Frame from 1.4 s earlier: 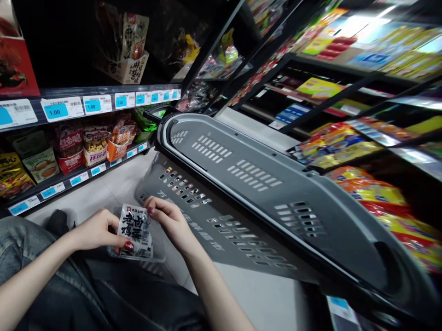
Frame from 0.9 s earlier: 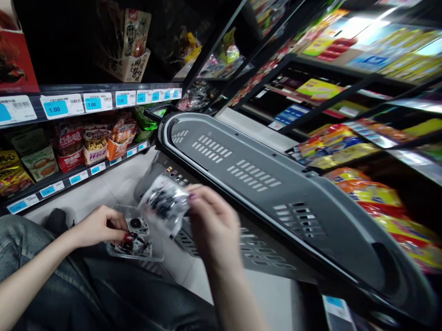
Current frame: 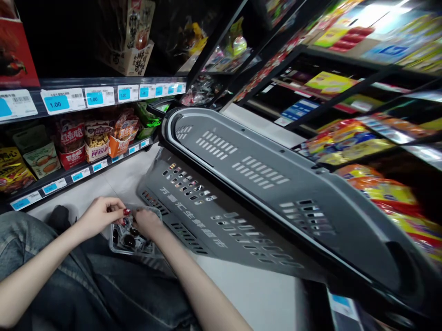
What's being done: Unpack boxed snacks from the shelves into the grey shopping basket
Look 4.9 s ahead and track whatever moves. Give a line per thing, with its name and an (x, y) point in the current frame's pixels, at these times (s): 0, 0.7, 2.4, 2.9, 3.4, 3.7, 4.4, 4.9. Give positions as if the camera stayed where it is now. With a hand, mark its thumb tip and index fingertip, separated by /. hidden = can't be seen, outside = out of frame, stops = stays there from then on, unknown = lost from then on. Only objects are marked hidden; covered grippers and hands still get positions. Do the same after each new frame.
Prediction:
white braised egg packet: (131, 223) (132, 222) (241, 189) hidden hidden hidden hidden hidden
white braised egg packet: hidden hidden hidden hidden hidden hidden (136, 214) (140, 230)
left hand: (127, 213)/(127, 216) (123, 212)/(122, 205) (129, 210)/(134, 203) (128, 218)/(133, 215) (123, 214)/(129, 213) (123, 214)/(128, 212) (130, 222)/(132, 221) (122, 223)/(130, 217)
right hand: (134, 223)/(133, 218) (141, 208)/(139, 213) (225, 225)/(211, 210) (282, 196)/(274, 195) (121, 220)/(121, 220) (124, 216)/(122, 217) (146, 213)/(146, 213) (151, 215)/(152, 225)

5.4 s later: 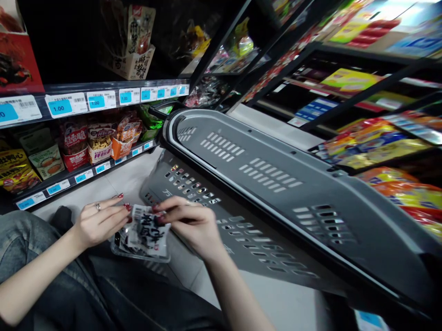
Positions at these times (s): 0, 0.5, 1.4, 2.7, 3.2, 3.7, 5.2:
white braised egg packet: hidden hidden (127, 214) (127, 218) (188, 201) hidden hidden
left hand: (124, 219)/(127, 213) (122, 223)/(124, 219) (116, 212)/(112, 209) (117, 207)/(125, 207) (130, 213)/(134, 204) (126, 213)/(133, 212) (131, 226)/(131, 232)
right hand: (163, 217)/(161, 226) (265, 198)/(281, 210) unknown

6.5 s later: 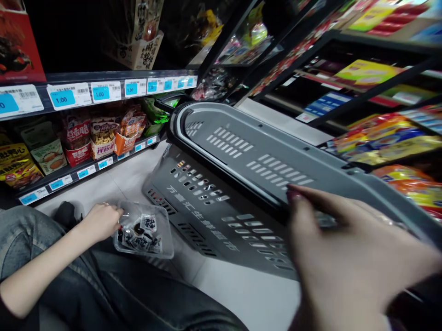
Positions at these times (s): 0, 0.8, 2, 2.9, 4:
left hand: (118, 223)/(122, 215) (118, 223)/(120, 213) (140, 234)/(140, 238) (140, 239)/(141, 241) (141, 242)/(141, 244)

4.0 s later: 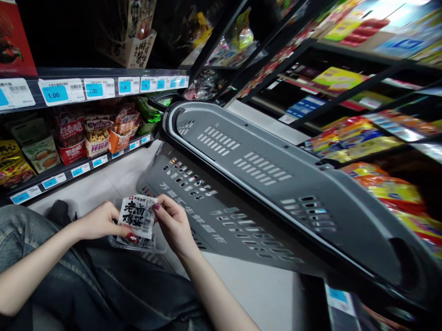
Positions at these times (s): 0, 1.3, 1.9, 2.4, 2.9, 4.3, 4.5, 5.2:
left hand: (134, 236)/(134, 238) (131, 207)/(134, 211) (128, 211)/(134, 212) (127, 223)/(126, 199) (130, 218)/(124, 216) (127, 217)/(132, 213) (124, 208)/(128, 206) (122, 209)/(125, 203)
right hand: (154, 204)/(154, 212) (211, 184)/(209, 198) (121, 228)/(129, 225) (132, 204)/(121, 218) (135, 209)/(131, 206) (230, 157)/(223, 161) (133, 223)/(136, 222) (129, 210)/(136, 214)

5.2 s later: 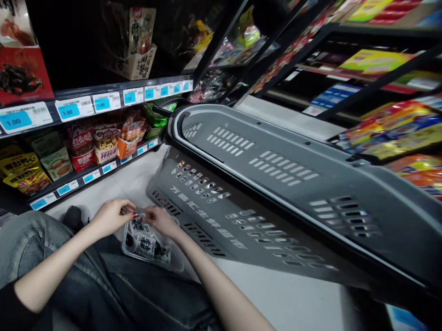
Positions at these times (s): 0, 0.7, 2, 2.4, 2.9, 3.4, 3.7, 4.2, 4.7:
white braised egg packet: (138, 222) (154, 219) hidden hidden hidden hidden hidden hidden hidden
white braised egg packet: hidden hidden hidden hidden (143, 233) (149, 211) (150, 213) (151, 214) (301, 164)
left hand: (133, 214)/(135, 209) (149, 238)/(152, 245) (144, 215)/(144, 219) (138, 208)/(140, 211) (137, 231)/(138, 224) (151, 222)/(145, 229) (152, 226)/(148, 232) (152, 227)/(146, 233) (145, 217)/(147, 219)
right hand: (140, 215)/(147, 220) (164, 210)/(165, 215) (273, 162)/(274, 173) (145, 238)/(145, 236) (145, 228)/(144, 230) (167, 206)/(165, 202) (166, 203)/(165, 209) (163, 204)/(163, 210) (282, 175)/(272, 187)

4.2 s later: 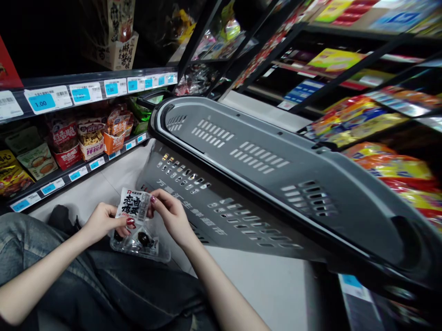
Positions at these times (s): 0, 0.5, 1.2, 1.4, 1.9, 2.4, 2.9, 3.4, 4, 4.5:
white braised egg packet: (134, 208) (267, 150) hidden hidden hidden hidden hidden hidden hidden hidden
white braised egg packet: hidden hidden hidden hidden hidden (121, 205) (118, 216) (114, 193) (137, 225) (133, 220)
left hand: (135, 221)/(131, 227) (129, 211)/(131, 214) (122, 202)/(123, 205) (121, 202)/(124, 205) (120, 201)/(124, 204) (126, 204)/(129, 211) (119, 202)/(134, 201) (105, 188)/(105, 174) (134, 240)/(132, 244) (132, 228)/(127, 239)
right hand: (145, 197)/(146, 203) (251, 161)/(243, 174) (122, 236)/(124, 226) (119, 239)/(123, 231) (119, 230)/(123, 230) (129, 214)/(126, 213) (136, 195)/(138, 199) (123, 201)/(126, 204) (138, 203)/(138, 211) (139, 201)/(140, 208)

